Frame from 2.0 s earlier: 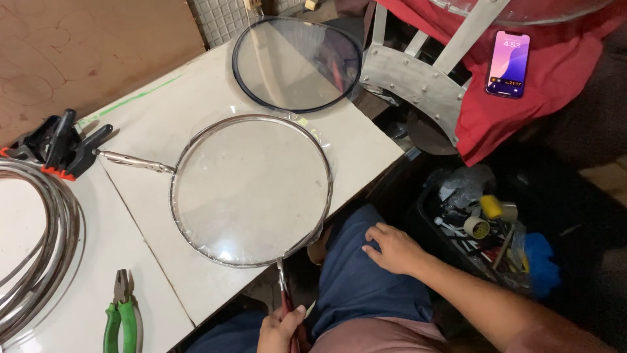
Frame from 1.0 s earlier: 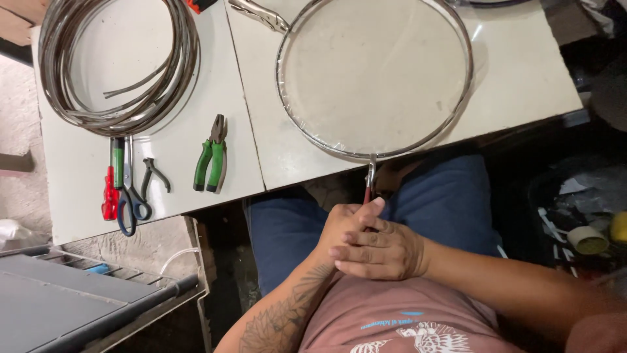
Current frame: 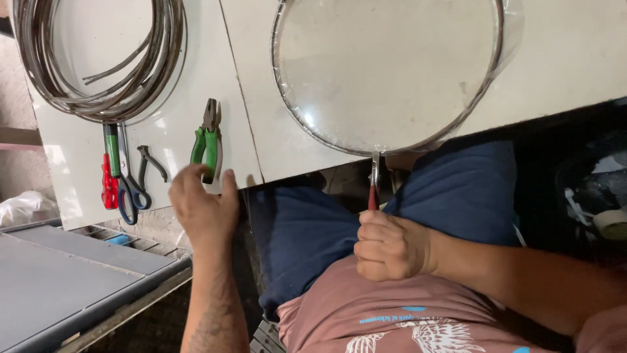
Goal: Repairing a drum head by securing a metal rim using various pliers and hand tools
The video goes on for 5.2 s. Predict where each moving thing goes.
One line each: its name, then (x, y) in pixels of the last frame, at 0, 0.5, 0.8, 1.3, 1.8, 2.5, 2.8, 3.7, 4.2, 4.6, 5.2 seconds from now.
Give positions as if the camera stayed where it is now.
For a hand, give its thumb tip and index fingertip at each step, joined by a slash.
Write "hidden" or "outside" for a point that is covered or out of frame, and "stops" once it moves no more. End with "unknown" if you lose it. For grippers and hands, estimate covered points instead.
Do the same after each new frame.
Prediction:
clear drum head with metal rim: (387, 47) (390, 51) (391, 58) (398, 69) stops
red-handled slip-joint pliers: (373, 194) (372, 196) (374, 200) (377, 210) stops
green-handled combination pliers: (208, 139) (210, 145) (309, 199) (337, 206) (341, 204) (341, 206) (346, 205) (349, 200) (350, 205) (354, 203) (358, 205)
left hand: (234, 174)/(210, 168) (225, 166)/(214, 167) (320, 224)/(313, 222) (343, 235)/(352, 215) (340, 231)/(352, 217) (348, 231)/(352, 217) (349, 230)/(353, 211) (354, 219)/(360, 207) (363, 223)/(366, 214) (362, 223)/(366, 208) (369, 226)/(362, 221)
right hand: (357, 267)/(366, 263) (355, 264)/(370, 266) (355, 268)/(374, 272) (356, 278)/(378, 280) (354, 276)/(378, 280) (356, 281)/(377, 281) (355, 275)/(377, 279) (352, 277)/(373, 278) stops

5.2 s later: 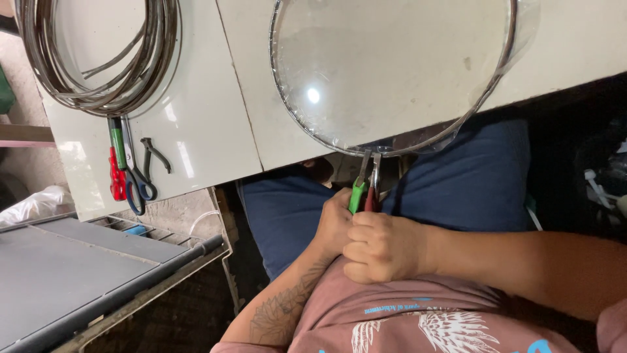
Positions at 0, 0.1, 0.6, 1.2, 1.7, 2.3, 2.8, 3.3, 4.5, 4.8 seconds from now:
clear drum head with metal rim: (393, 45) (392, 45) (392, 45) (394, 45) (395, 45) (387, 57) (377, 55) (370, 57) (377, 54) (380, 55)
red-handled slip-joint pliers: (371, 197) (371, 198) (372, 197) (374, 200) (376, 203) (376, 214) (365, 211) (351, 212) (341, 216) (343, 214)
green-handled combination pliers: (358, 191) (357, 192) (345, 190) (337, 189) (343, 174) (341, 187) (341, 189) (336, 189) (338, 194) (338, 195)
left hand: (369, 213)/(363, 207) (370, 213)/(364, 206) (352, 215)/(352, 210) (342, 216)/(345, 210) (352, 183)/(349, 173) (347, 200)/(351, 175) (345, 204)/(353, 171) (342, 202)/(349, 171) (343, 206)/(346, 192) (343, 209)/(344, 199)
right hand: (346, 268)/(366, 266) (345, 268)/(365, 266) (344, 265)/(367, 266) (347, 269)/(372, 270) (349, 267)/(374, 270) (350, 288)/(382, 291) (335, 285)/(367, 287) (318, 281)/(347, 286) (306, 283)/(334, 289) (308, 284)/(336, 288)

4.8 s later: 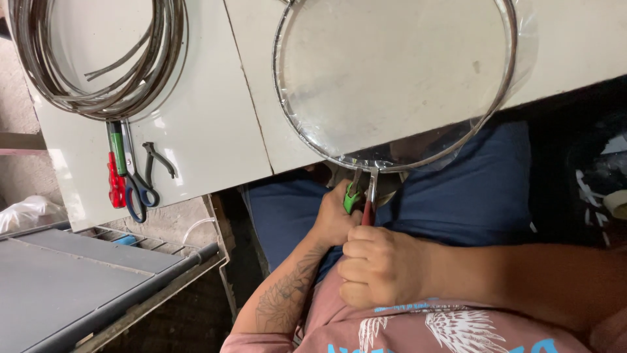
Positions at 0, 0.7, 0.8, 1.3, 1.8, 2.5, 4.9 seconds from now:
clear drum head with metal rim: (395, 57) (394, 54) (396, 52) (400, 52) (403, 33) (394, 41) (394, 41)
red-handled slip-joint pliers: (368, 214) (371, 211) (372, 209) (372, 207) (375, 184) (350, 201) (201, 116)
green-handled combination pliers: (352, 197) (351, 197) (351, 195) (347, 196) (287, 192) (250, 139) (250, 139)
left hand: (354, 211)/(355, 201) (353, 211)/(353, 201) (354, 212)/(354, 198) (348, 216)/(346, 207) (299, 218)/(289, 188) (327, 200)/(360, 210) unknown
right hand: (337, 285)/(364, 289) (345, 273)/(368, 280) (346, 272)/(368, 279) (349, 269)/(368, 274) (351, 254)/(367, 252) (334, 325)/(355, 290) outside

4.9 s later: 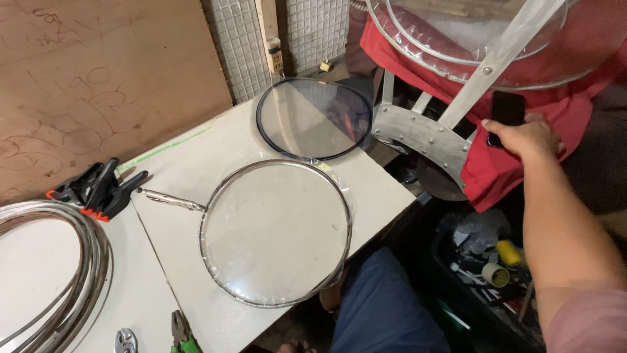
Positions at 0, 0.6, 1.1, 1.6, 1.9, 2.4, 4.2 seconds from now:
right hand: (483, 122)/(528, 119) (485, 122)/(526, 116) (485, 152)/(505, 139) (498, 138)/(530, 111) (489, 160)/(507, 137) (486, 159)/(511, 138) outside

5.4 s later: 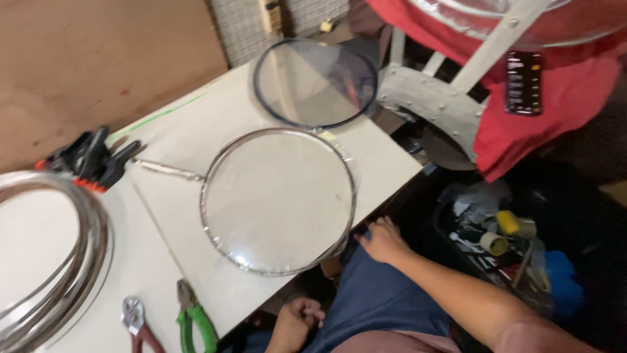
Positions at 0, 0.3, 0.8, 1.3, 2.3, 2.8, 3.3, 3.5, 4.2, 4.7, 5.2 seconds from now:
clear drum head with metal rim: (277, 201) (277, 201) (273, 207) (268, 217) stops
red-handled slip-joint pliers: (140, 329) (140, 329) (140, 329) (140, 329) (145, 341) (144, 349) (268, 342) (273, 341) (279, 326) (284, 325) (283, 321)
left hand: (312, 312)/(318, 309) (328, 313)/(322, 313) (288, 307)/(273, 288) (228, 337)/(217, 332) (171, 352)/outside outside outside outside outside outside outside
right hand: (355, 235)/(369, 230) (362, 224)/(354, 240) (331, 254)/(331, 265) (324, 294)/(319, 289) (303, 300)/(296, 287) (296, 290)/(296, 288) (295, 288)/(296, 293) (290, 301)/(295, 291) (288, 285)/(298, 286) (288, 283)/(297, 285) (297, 285)/(301, 289)

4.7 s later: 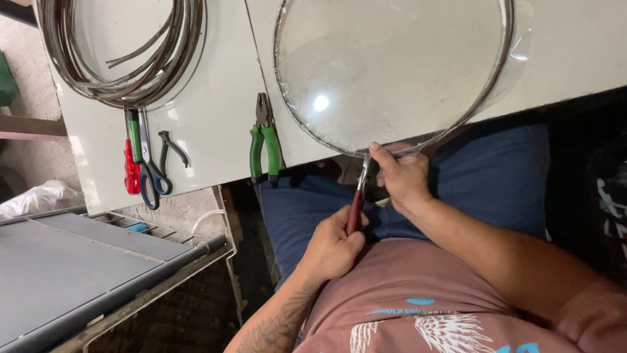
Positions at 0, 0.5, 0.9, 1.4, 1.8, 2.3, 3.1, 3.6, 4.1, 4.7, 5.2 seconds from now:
clear drum head with metal rim: (393, 51) (394, 48) (397, 44) (400, 44) (397, 46) (386, 44) (379, 47) (375, 42) (384, 39) (359, 41) (379, 57)
red-handled slip-joint pliers: (358, 199) (357, 198) (360, 197) (362, 198) (359, 200) (356, 204) (366, 194) (362, 189) (376, 192) (369, 206) (365, 216)
green-handled combination pliers: (264, 136) (264, 136) (264, 136) (264, 136) (264, 136) (264, 136) (264, 136) (260, 136) (331, 204) (340, 194) (336, 197)
left hand: (360, 237)/(366, 224) (357, 236)/(361, 232) (359, 241)/(365, 233) (364, 240)/(370, 225) (374, 226)/(369, 231) (370, 209)/(370, 227) (280, 153)/(245, 141) (271, 152)/(250, 144) (345, 214)/(342, 219) (345, 208)/(359, 192) (338, 212)/(341, 215)
right hand: (370, 145)/(378, 151) (378, 151)/(381, 157) (376, 148)/(374, 158) (376, 146)/(375, 160) (376, 147)/(375, 160) (361, 269)/(356, 247) (348, 256)/(362, 260) (345, 256)/(366, 259) (355, 268)/(380, 275) (352, 289)/(376, 296) (348, 292)/(374, 302)

